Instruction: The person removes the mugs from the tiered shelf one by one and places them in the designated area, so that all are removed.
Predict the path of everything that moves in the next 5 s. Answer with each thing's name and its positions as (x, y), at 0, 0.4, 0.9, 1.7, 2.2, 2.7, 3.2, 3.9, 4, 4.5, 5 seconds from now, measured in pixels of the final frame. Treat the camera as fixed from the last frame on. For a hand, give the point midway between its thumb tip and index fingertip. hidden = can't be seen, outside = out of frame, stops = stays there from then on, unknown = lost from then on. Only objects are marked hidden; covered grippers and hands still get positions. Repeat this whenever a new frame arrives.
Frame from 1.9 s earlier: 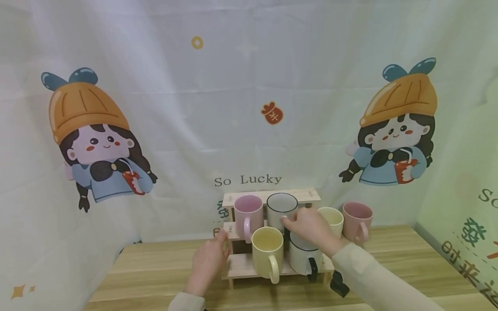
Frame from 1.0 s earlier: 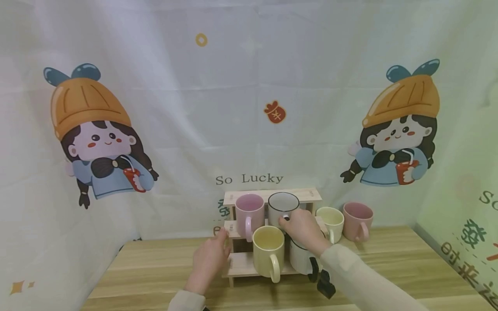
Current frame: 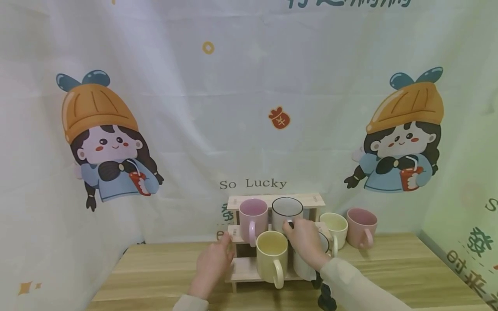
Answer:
small white mug with black rim and handle: (286, 213) (288, 210) (292, 205) (317, 198) (329, 200) (345, 209) (360, 223) (360, 236) (359, 237) (356, 243) (355, 247)
right hand: (280, 223) (282, 217) (288, 210) (312, 205) (326, 208) (340, 216) (353, 228) (352, 240) (351, 241) (347, 246) (347, 247)

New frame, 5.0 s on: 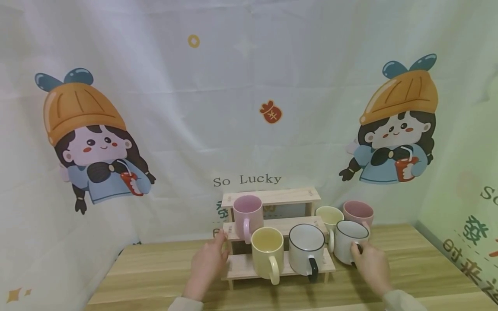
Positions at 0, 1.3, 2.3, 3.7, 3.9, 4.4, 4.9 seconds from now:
right hand: (343, 241) (338, 245) (330, 233) (285, 219) (279, 221) (264, 220) (251, 222)

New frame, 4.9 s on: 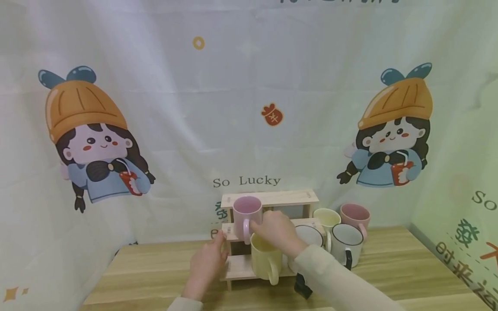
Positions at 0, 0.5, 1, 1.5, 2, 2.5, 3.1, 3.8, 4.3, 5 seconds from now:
light pinkish-purple mug: (247, 216) (247, 216) (247, 213) (245, 212) (244, 213) (245, 210) (251, 204) (266, 197) (280, 194) (314, 196)
right hand: (251, 222) (240, 223) (238, 224) (239, 220) (240, 218) (242, 215) (250, 209) (265, 205) (279, 203) (312, 204)

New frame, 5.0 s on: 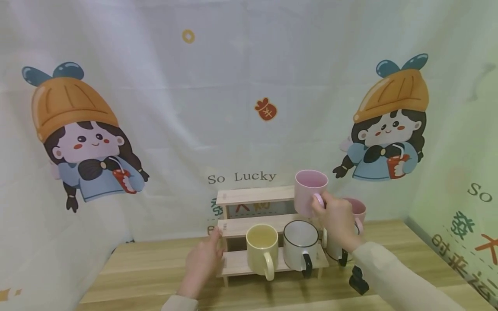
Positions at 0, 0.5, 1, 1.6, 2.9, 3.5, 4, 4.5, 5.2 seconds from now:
light pinkish-purple mug: (310, 192) (337, 194) (366, 201) (381, 211) (376, 235) stops
right hand: (308, 200) (331, 202) (359, 209) (373, 218) (368, 236) (364, 240) (364, 240) (363, 242) (351, 244)

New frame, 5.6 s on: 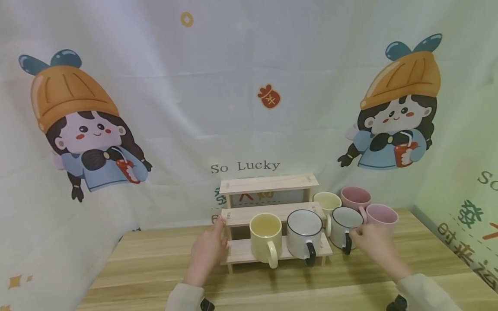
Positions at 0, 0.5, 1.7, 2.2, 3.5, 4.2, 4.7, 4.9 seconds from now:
large white mug with black rim and handle: (303, 232) (303, 232) (303, 232) (305, 233) (310, 241) (321, 242) (350, 235) (361, 234)
right hand: (344, 232) (333, 232) (300, 245) (304, 244) (310, 246) (322, 247) (349, 242) (360, 241)

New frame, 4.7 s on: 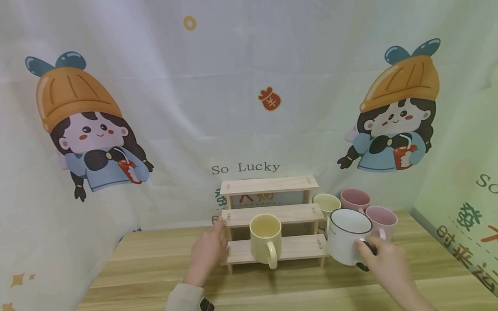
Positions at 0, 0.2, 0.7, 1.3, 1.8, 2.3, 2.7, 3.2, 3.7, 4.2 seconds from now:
large white mug with black rim and handle: (349, 236) (360, 236) (377, 238) (373, 246) (371, 251) stops
right hand: (348, 243) (359, 242) (374, 244) (367, 250) (364, 253) (361, 257) (358, 260) (358, 256) (356, 251) (329, 252)

